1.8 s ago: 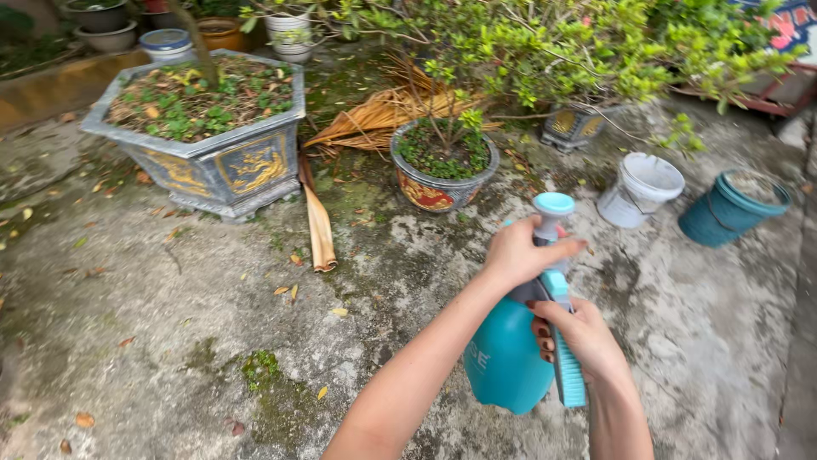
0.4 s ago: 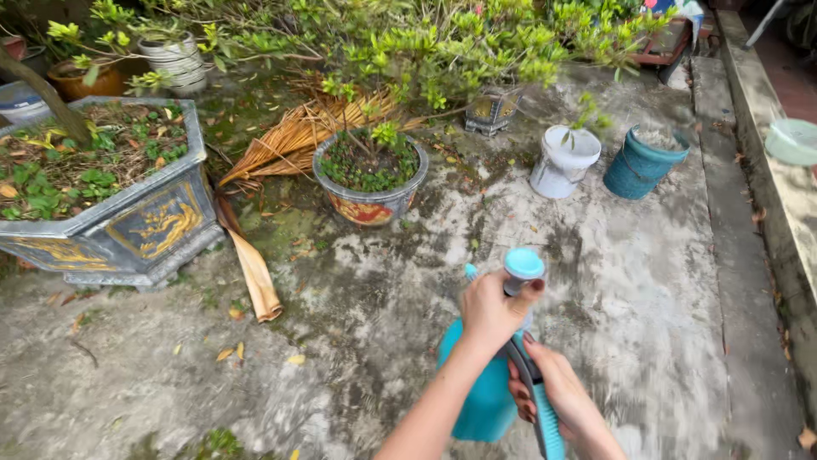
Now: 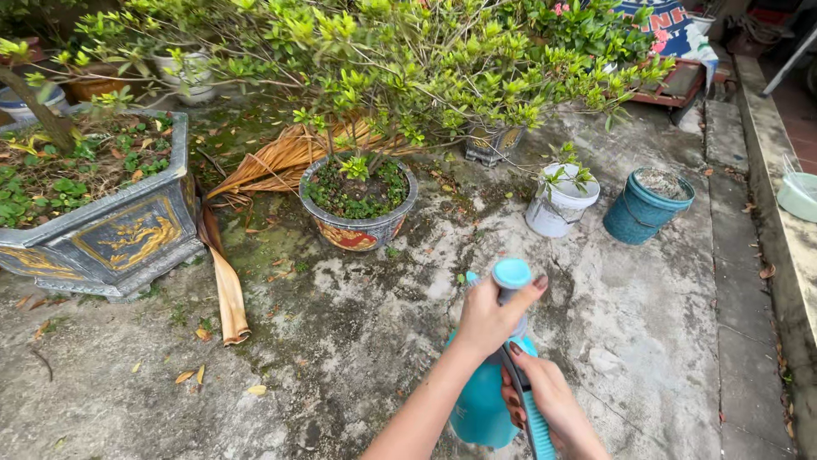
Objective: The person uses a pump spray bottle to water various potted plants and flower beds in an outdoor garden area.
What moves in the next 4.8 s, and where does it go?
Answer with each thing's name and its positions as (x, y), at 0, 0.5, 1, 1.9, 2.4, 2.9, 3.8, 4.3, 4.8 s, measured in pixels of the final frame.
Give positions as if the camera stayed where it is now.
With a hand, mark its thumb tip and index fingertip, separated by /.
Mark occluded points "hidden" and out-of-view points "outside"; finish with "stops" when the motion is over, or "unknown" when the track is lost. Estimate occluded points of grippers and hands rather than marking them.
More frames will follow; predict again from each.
teal and gray pump spray bottle: (498, 360) (505, 310) (509, 285) (539, 234) (524, 237) (509, 232) (500, 222) (470, 229) (464, 226)
left hand: (538, 289)/(529, 283) (530, 213)/(530, 203) (507, 227)/(489, 235) (548, 180)/(549, 195) (534, 183)/(537, 197) (511, 182)/(512, 200) (502, 173)/(504, 186) (464, 179)/(468, 195) (456, 177)/(460, 193)
right hand: (517, 347)/(510, 382) (516, 309)/(518, 336) (526, 282)/(525, 304) (580, 247)/(548, 274) (562, 254)/(530, 280) (542, 246)/(517, 273) (530, 237)/(508, 264) (504, 237)/(486, 266) (500, 235)/(479, 266)

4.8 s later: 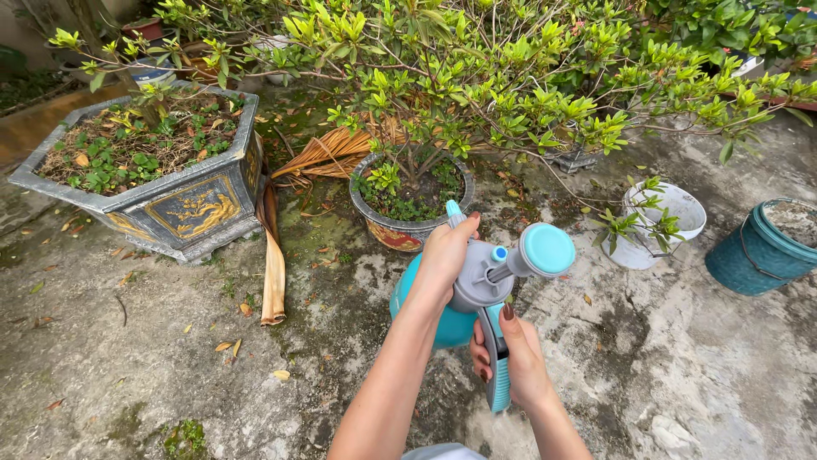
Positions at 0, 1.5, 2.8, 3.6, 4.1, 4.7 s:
teal and gray pump spray bottle: (471, 284) (454, 202) (621, 178) (654, 266) (562, 281) (494, 300)
left hand: (475, 216)/(479, 236) (460, 113)/(464, 143) (666, 89)/(658, 117) (689, 203)/(691, 217) (559, 212)/(564, 223) (497, 235)/(503, 254)
right hand: (511, 311)/(481, 340) (507, 222)/(470, 259) (680, 191)/(618, 227) (712, 275)/(657, 306) (606, 279)/(587, 317) (529, 311)/(506, 341)

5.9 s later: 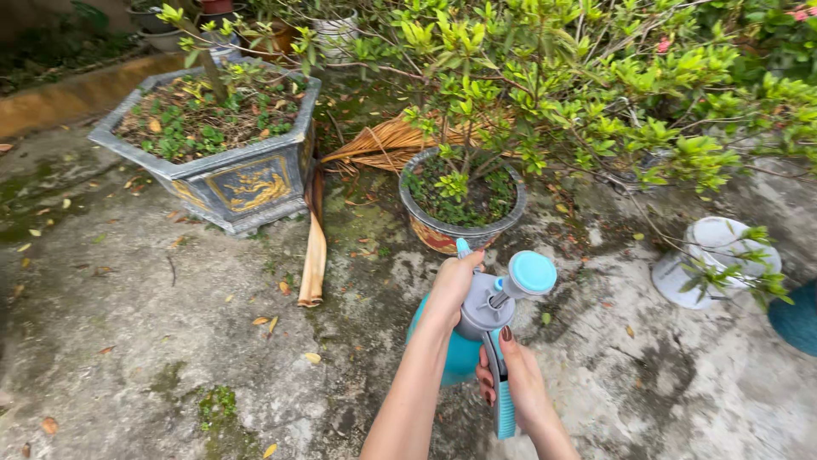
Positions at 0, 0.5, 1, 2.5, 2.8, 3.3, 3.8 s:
teal and gray pump spray bottle: (476, 317) (429, 289) (372, 243) (326, 179) (327, 179) (329, 178) (346, 175)
left hand: (480, 253)/(486, 269) (422, 227)/(429, 243) (365, 186)/(373, 203) (327, 127)/(333, 141) (334, 125)/(341, 140) (341, 125)/(346, 142) (361, 126)/(364, 144)
right hand: (509, 334)/(485, 363) (458, 304)/(441, 333) (395, 248)/(383, 279) (333, 174)/(330, 206) (341, 169)/(332, 203) (341, 175)/(332, 206) (354, 175)/(343, 205)

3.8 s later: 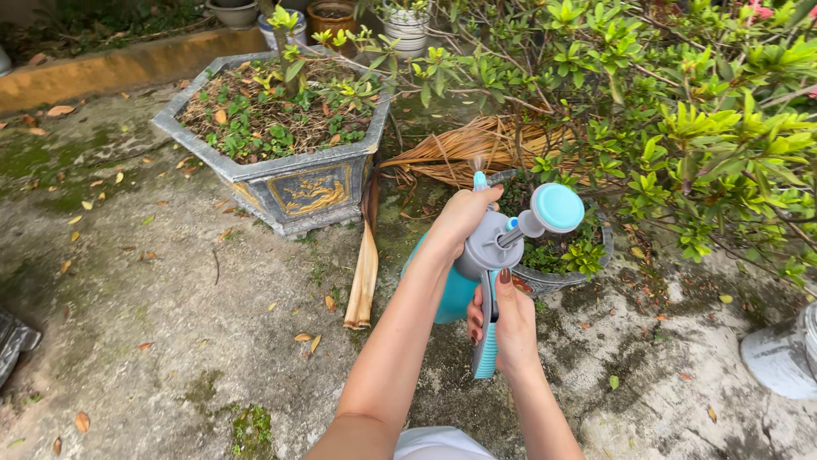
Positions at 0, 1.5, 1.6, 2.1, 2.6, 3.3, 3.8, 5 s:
teal and gray pump spray bottle: (480, 256) (507, 256) (509, 257) (511, 258) (499, 253) (508, 300) (562, 385) outside
left hand: (499, 189)/(498, 210) (529, 191)/(526, 209) (532, 193)/(528, 213) (533, 194)/(529, 212) (521, 190)/(517, 211) (540, 237)/(534, 257) (616, 327)/(609, 345) outside
right hand: (510, 275)/(479, 302) (537, 274)/(500, 299) (541, 275)/(502, 299) (541, 278)/(503, 299) (527, 275)/(491, 296) (525, 325)/(490, 341) (583, 421)/(541, 426) outside

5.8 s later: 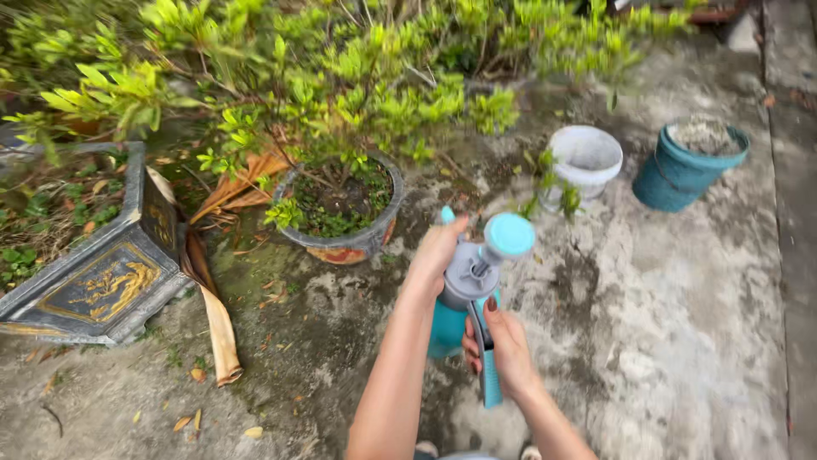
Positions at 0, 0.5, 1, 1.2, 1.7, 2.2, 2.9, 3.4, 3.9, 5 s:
teal and gray pump spray bottle: (462, 291) (531, 287) (546, 304) (555, 315) (599, 305) (702, 260) (657, 203) (625, 154) (616, 136) (606, 129)
left hand: (463, 219)/(469, 236) (509, 222)/(517, 237) (526, 237)/(535, 251) (540, 247)/(552, 262) (578, 239)/(587, 250) (660, 201)/(668, 212) (610, 159)/(617, 164) (579, 114)/(583, 126) (566, 103)/(569, 115) (568, 91)/(569, 103)
right hand: (493, 303)/(472, 333) (571, 296)/(551, 331) (587, 312)/(564, 345) (597, 326)/(572, 356) (647, 311)/(624, 346) (765, 265)/(740, 300) (710, 191)/(697, 224) (677, 134)/(661, 170) (665, 109)/(655, 144) (659, 98)/(645, 136)

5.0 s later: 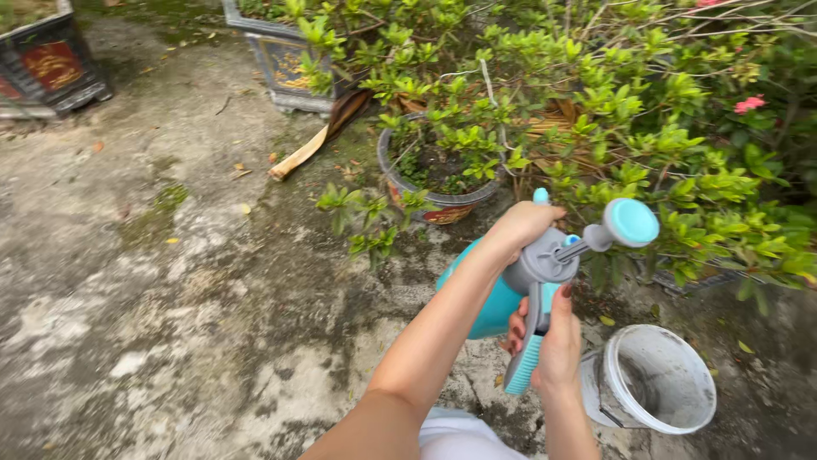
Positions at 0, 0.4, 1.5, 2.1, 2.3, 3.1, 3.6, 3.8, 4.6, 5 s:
teal and gray pump spray bottle: (526, 271) (522, 286) (534, 289) (533, 283) (534, 282) (547, 285) (534, 254) (535, 238) (548, 212) (529, 272)
left hand: (561, 211)/(558, 226) (556, 222)/(548, 245) (564, 228)/(559, 250) (564, 221)/(560, 243) (566, 217)/(560, 242) (583, 223)/(575, 247) (587, 192)/(580, 219) (590, 175)/(577, 199) (595, 142)/(586, 163) (579, 215)/(572, 231)
right hand: (574, 289)/(526, 310) (557, 309)/(513, 326) (554, 318)/(514, 329) (551, 309)/(514, 323) (555, 307)/(516, 321) (567, 315)/(527, 329) (563, 302)/(516, 308) (565, 282)/(516, 291) (573, 241)/(528, 260) (557, 295)/(514, 311)

